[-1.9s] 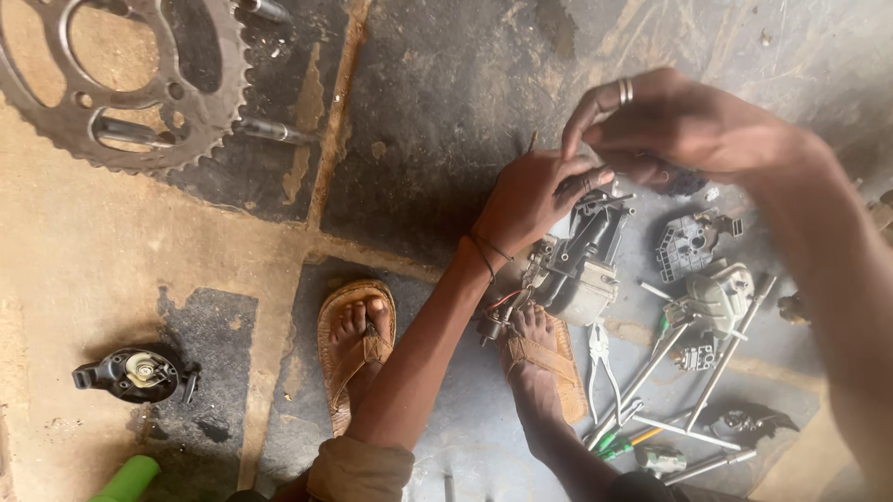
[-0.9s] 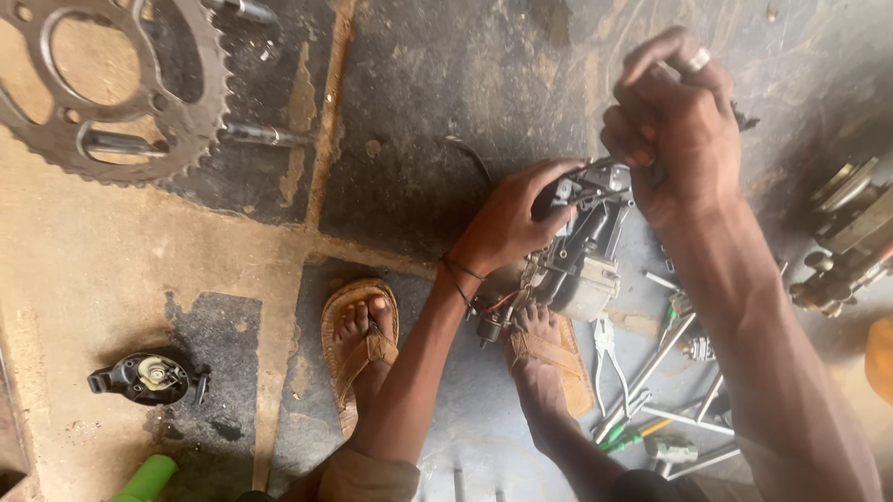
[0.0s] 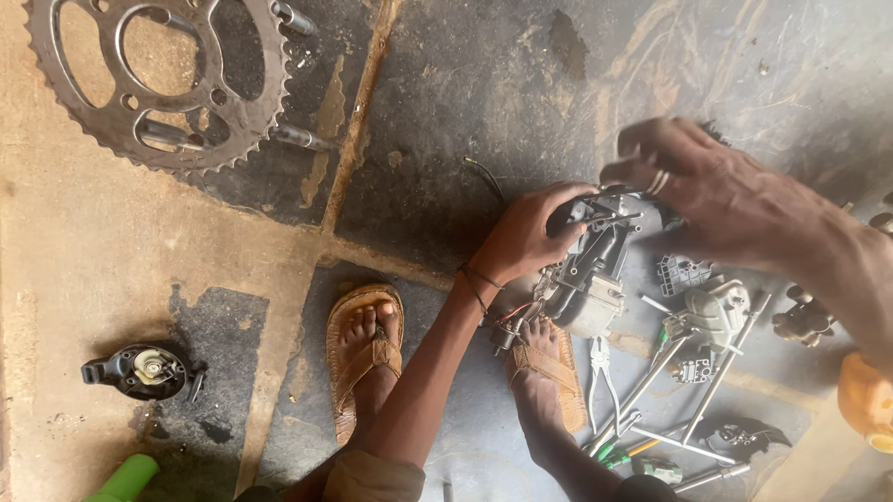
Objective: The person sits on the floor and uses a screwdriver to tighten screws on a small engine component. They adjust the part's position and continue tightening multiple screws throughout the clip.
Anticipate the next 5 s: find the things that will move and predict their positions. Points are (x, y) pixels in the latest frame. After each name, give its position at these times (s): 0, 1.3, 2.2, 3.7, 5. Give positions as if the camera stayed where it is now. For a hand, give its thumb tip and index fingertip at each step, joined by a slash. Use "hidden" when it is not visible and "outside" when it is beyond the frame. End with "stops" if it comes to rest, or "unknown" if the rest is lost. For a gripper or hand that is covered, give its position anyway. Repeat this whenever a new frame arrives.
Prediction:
small metal engine: (575, 272) (580, 268) (582, 282) (561, 303) (497, 285)
teal-handled screwdriver: (628, 188) (634, 194) (632, 204) outside outside
left hand: (583, 226)/(595, 187) (586, 222)/(577, 186) (599, 227)/(585, 191) (516, 314)/(534, 258) (456, 295)/(485, 224)
right hand: (632, 246)/(610, 185) (650, 137)/(664, 189) (669, 147)/(664, 181) unknown

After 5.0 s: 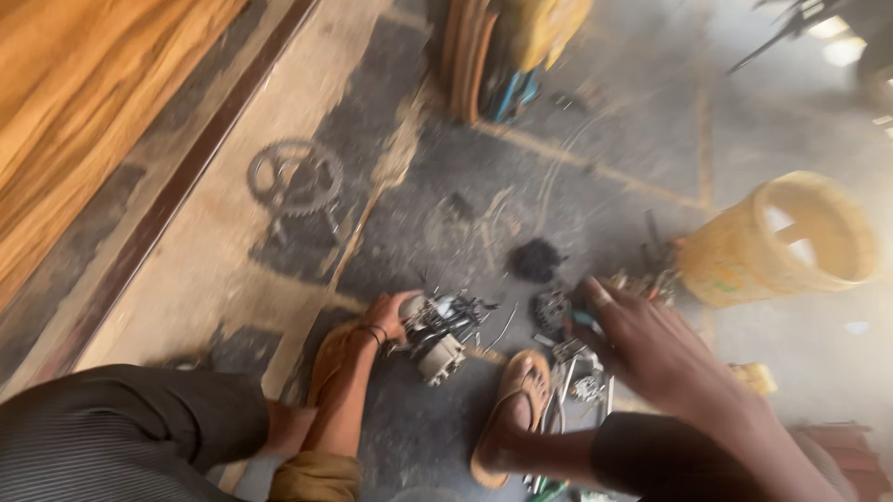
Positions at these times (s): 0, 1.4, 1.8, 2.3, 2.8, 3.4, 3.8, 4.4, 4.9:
small metal engine: (437, 335) (445, 327) (443, 329) (443, 328) (445, 324) stops
teal-handled screwdriver: (583, 321) (522, 299) (521, 300) (523, 305) (528, 300) (529, 291) (526, 295) (520, 299) (518, 300)
left hand: (410, 345)/(423, 293) (514, 312)/(515, 307) (512, 314)/(514, 308) (513, 317)/(515, 311) (514, 314)/(515, 305) (509, 313)/(513, 303) (507, 314)/(512, 305) (498, 317)/(509, 303) (498, 317)/(506, 305)
right hand: (576, 325)/(577, 293) (537, 302)/(520, 286) (534, 302)/(517, 294) (523, 312)/(525, 306) (536, 304)/(544, 311) (521, 285)/(520, 279) (538, 292)/(530, 287) (530, 295)/(537, 296) (522, 301)/(538, 310)

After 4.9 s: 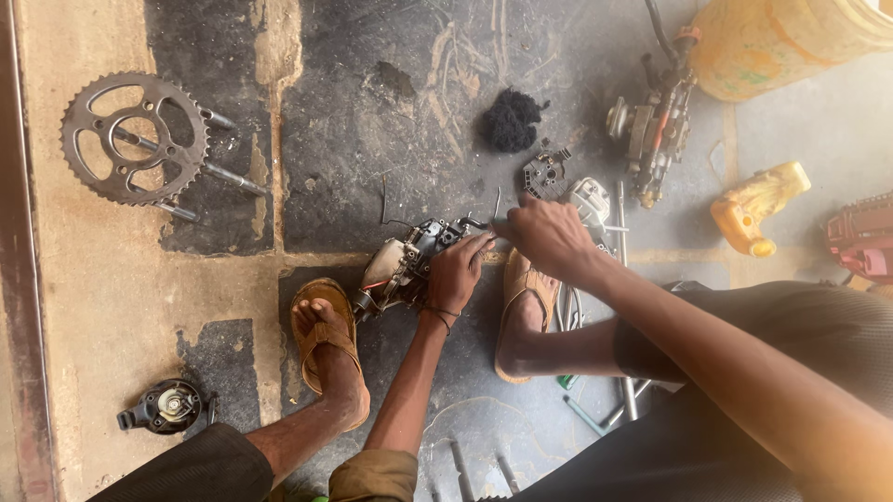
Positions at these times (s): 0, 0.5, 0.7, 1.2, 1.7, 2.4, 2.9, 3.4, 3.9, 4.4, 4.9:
teal-handled screwdriver: (501, 229) (489, 226) (494, 232) (482, 225) (486, 239) (500, 243) (508, 232) (502, 230) (502, 240) (490, 233) (500, 233)
left hand: (481, 249)/(488, 231) (485, 248)/(483, 237) (483, 250)/(481, 238) (478, 253)/(479, 238) (487, 255)/(483, 248) (489, 267)/(459, 226) (488, 261)/(463, 229) (486, 258)/(459, 229) (483, 257)/(456, 232) stops
right hand: (506, 232)/(528, 234) (510, 233)/(500, 224) (511, 237)/(516, 225) (509, 233)/(475, 212) (532, 236)/(515, 232) (498, 245)/(516, 241) (505, 217)/(511, 208) (530, 250)/(509, 232) (523, 241)/(508, 234) (491, 226)/(467, 212) (534, 214)/(524, 222)

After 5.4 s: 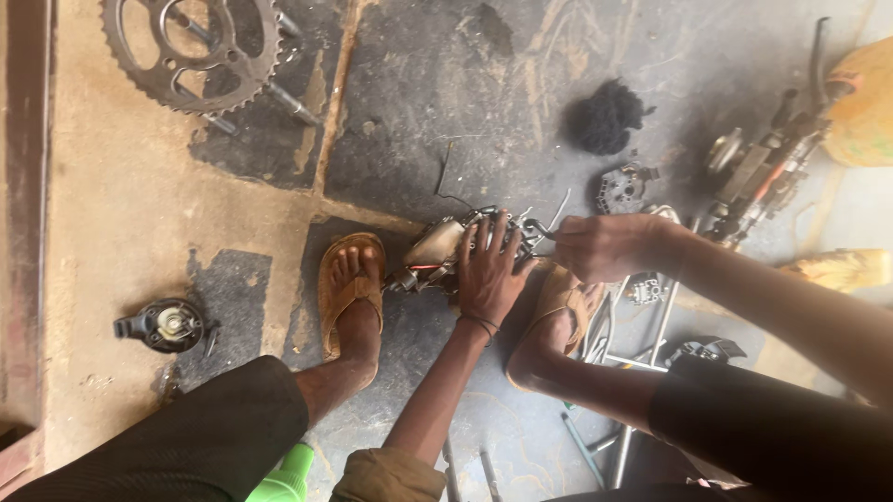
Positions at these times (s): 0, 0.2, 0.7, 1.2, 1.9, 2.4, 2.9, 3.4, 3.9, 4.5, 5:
small metal engine: (465, 255) (465, 257) (471, 248) (479, 246) (477, 245) (484, 243) (481, 242) (489, 245) (473, 250) stops
teal-handled screwdriver: (554, 251) (555, 250) (560, 245) (558, 249) (558, 249) (562, 242) (575, 242) (578, 238) (556, 232) (554, 252) (557, 250)
right hand: (590, 267)/(596, 252) (574, 256)/(587, 256) (561, 242)/(586, 253) (585, 242)/(589, 251) (550, 267)/(530, 266) (558, 217)/(558, 201) (561, 229)/(546, 224) (587, 202)/(588, 197) (527, 223)/(542, 204) (553, 229)/(572, 253) (568, 226)/(575, 244)

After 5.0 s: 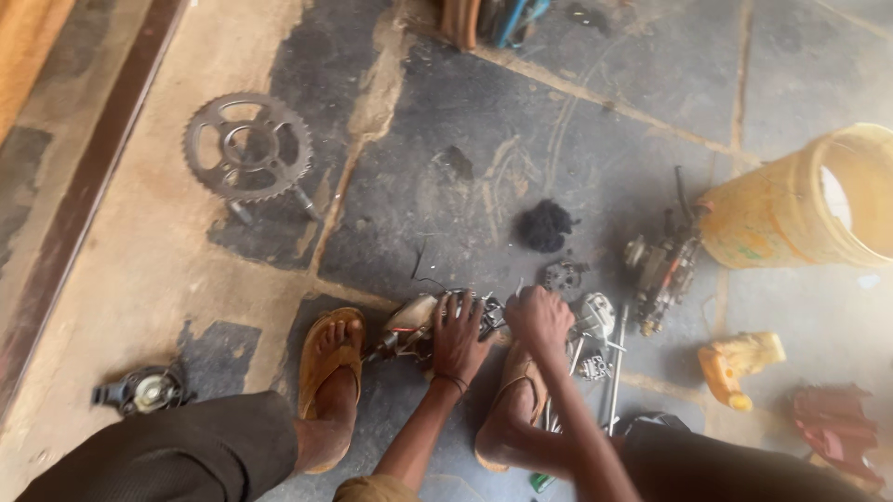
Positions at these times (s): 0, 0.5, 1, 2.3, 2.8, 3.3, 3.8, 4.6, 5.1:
small metal engine: (441, 326) (435, 324) (437, 320) (442, 325) (445, 319) (440, 314) (442, 314) (441, 311) (449, 309)
teal-handled screwdriver: (511, 318) (501, 310) (513, 306) (525, 311) (523, 275) (507, 264) (496, 264) stops
left hand: (498, 328)/(477, 294) (494, 327)/(481, 288) (495, 326)/(475, 292) (498, 326)/(480, 290) (500, 326)/(469, 282) (500, 319)/(468, 287) (500, 320)/(468, 288) (496, 317)/(465, 288) (491, 315)/(468, 277)
right hand: (517, 297)/(525, 312) (495, 313)/(488, 312) (495, 293)/(510, 277) (549, 284)/(556, 275) (535, 236)/(533, 230) (511, 224)/(508, 221) (489, 249)/(484, 252) (500, 226)/(508, 220) (497, 228)/(497, 217)

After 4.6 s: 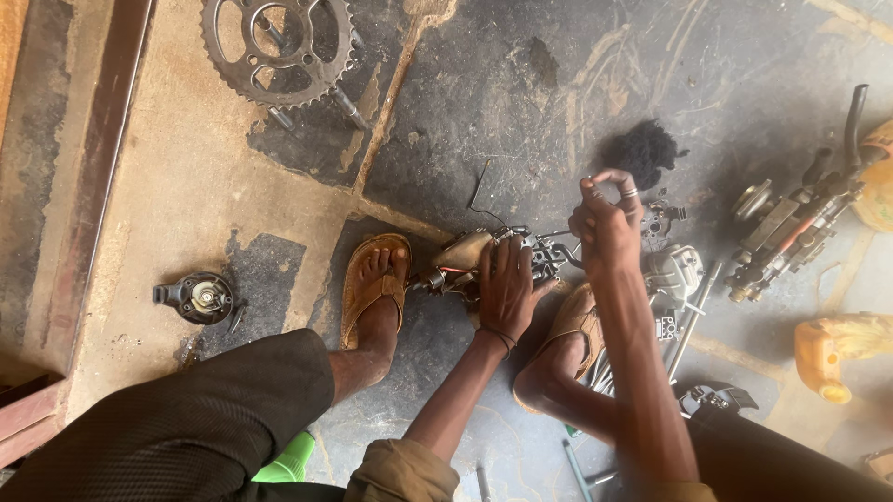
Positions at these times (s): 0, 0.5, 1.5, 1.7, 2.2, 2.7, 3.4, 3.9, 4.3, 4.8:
small metal engine: (493, 268) (501, 269) (493, 280) (496, 283) (488, 284) (490, 282) (483, 283) stops
teal-handled screwdriver: (575, 230) (575, 227) (523, 246) (507, 247) (499, 265) (525, 260) (505, 270) (501, 273) stops
left hand: (554, 285)/(524, 247) (548, 283)/(530, 238) (482, 238)/(462, 225) (490, 247)/(470, 232) (482, 275)/(468, 222) stops
right hand: (583, 184)/(595, 179) (579, 188)/(582, 174) (521, 230)/(516, 221) (507, 246)/(495, 238) (501, 253)/(498, 243) (524, 242)/(532, 211) (503, 246)/(494, 239) (496, 257)/(514, 273) (502, 248)/(517, 271) (501, 239)/(515, 274)

